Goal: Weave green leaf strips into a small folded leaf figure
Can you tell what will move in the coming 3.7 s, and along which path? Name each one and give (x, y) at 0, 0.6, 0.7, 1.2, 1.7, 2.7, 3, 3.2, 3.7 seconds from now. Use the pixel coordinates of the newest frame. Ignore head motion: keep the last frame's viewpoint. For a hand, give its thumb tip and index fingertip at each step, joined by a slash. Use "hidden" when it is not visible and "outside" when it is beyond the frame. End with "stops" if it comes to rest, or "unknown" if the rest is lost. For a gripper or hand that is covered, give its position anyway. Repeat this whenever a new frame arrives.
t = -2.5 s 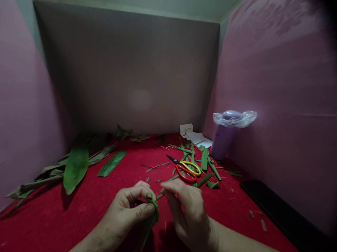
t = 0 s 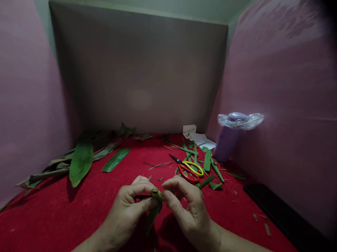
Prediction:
left hand: (159, 198)/(160, 202) (161, 200)/(162, 203) (160, 200)/(161, 198) (157, 198)/(155, 195) (159, 200)/(157, 195) (158, 201)/(156, 200) (158, 199)/(154, 198) (158, 199)/(155, 199) (158, 199)/(155, 195)
right hand: (167, 193)/(164, 194) (166, 189)/(168, 198) (166, 188)/(169, 196) (169, 199)/(161, 192) (168, 201)/(160, 197) (170, 199)/(160, 198) (171, 201)/(160, 188) (169, 205)/(160, 189) (170, 199)/(158, 198)

